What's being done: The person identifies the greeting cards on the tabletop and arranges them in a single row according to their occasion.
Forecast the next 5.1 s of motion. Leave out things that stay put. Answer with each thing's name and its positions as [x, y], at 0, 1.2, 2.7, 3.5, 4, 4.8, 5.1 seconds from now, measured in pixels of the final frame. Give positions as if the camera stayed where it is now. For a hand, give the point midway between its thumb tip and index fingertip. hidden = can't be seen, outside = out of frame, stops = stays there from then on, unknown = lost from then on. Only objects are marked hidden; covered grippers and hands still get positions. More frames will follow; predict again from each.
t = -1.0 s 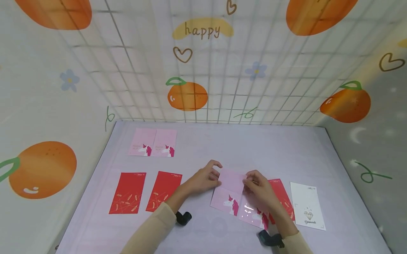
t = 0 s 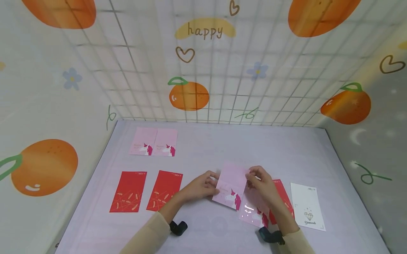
pink unicorn card: [231, 186] [227, 175] [210, 159] [190, 143] stops
left hand: [218, 185] [214, 180] [196, 163] [178, 148] stops
right hand: [246, 173] [240, 178] [220, 165] [200, 149] stops

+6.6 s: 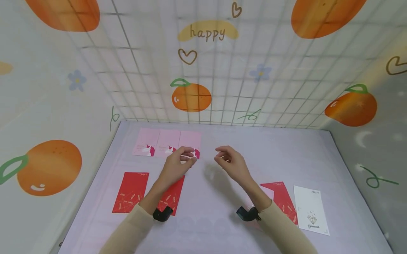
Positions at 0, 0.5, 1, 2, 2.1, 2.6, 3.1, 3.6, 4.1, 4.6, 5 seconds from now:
pink unicorn card: [265, 198] [265, 198] [265, 198] [265, 198] [265, 198] [261, 205] [261, 205] [259, 204] [259, 203] [261, 201] [263, 200]
left hand: [194, 155] [207, 166] [218, 170] [244, 180] [245, 180] [247, 186] [248, 189] [248, 189] [247, 189] [247, 186] [247, 185]
right hand: [214, 154] [232, 164] [250, 171] [271, 186] [271, 188] [270, 194] [269, 196] [269, 195] [270, 193] [270, 190] [272, 189]

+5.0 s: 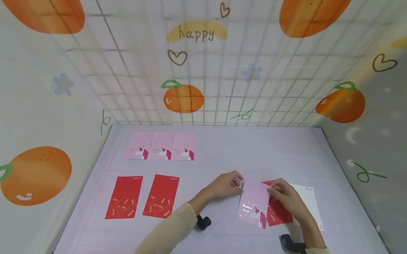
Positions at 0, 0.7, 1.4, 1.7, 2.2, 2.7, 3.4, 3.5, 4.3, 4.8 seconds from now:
pink unicorn card: [254, 202] [251, 192] [247, 188] [246, 187] [243, 181] [236, 171] [231, 170] [229, 168] [209, 148] [204, 143]
left hand: [241, 185] [236, 187] [233, 191] [232, 191] [229, 185] [223, 179] [218, 174] [216, 173] [196, 154] [193, 149]
right hand: [266, 187] [265, 177] [261, 173] [260, 173] [255, 171] [248, 177] [242, 176] [240, 174] [220, 154] [214, 147]

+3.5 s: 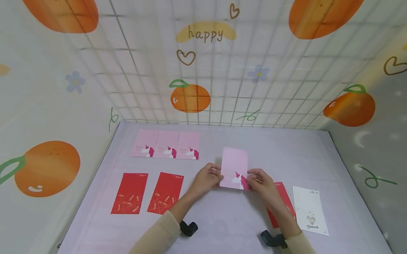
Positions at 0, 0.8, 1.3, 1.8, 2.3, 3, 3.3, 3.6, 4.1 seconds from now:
pink unicorn card: [234, 168] [214, 148] [209, 143] [209, 145] stops
left hand: [221, 173] [201, 153] [198, 148] [199, 150] [200, 150] [200, 150] [200, 149] [203, 151] [202, 162]
right hand: [245, 175] [225, 154] [219, 147] [219, 148] [220, 149] [220, 150] [222, 149] [225, 151] [230, 159]

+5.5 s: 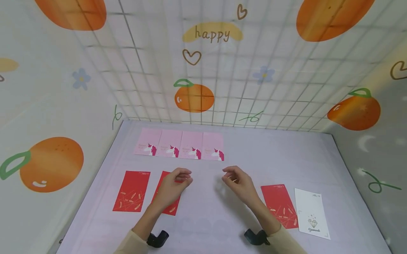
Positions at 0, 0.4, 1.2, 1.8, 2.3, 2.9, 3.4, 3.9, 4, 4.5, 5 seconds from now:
red card with gold pattern: [167, 193] [167, 193] [167, 193] [167, 193] [167, 193] [167, 192] [170, 191] [176, 189] [179, 189] [198, 186] [212, 190]
left hand: [190, 176] [177, 177] [162, 175] [163, 178] [163, 180] [163, 179] [165, 177] [170, 175] [173, 174] [188, 173] [201, 176]
right hand: [221, 174] [207, 176] [185, 178] [181, 182] [181, 182] [182, 180] [184, 176] [188, 174] [191, 173] [208, 169] [220, 171]

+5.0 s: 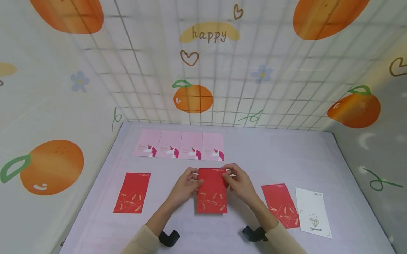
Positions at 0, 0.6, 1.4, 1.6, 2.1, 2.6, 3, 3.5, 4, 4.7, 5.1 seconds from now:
red card with gold pattern: [212, 190] [218, 187] [220, 182] [220, 180] [216, 175] [215, 175] [217, 172] [229, 159] [238, 145] stops
left hand: [201, 177] [205, 180] [206, 187] [206, 186] [202, 183] [201, 182] [204, 179] [216, 165] [225, 150] stops
right hand: [220, 171] [227, 168] [231, 164] [231, 164] [228, 174] [226, 180] [229, 178] [240, 165] [247, 149] stops

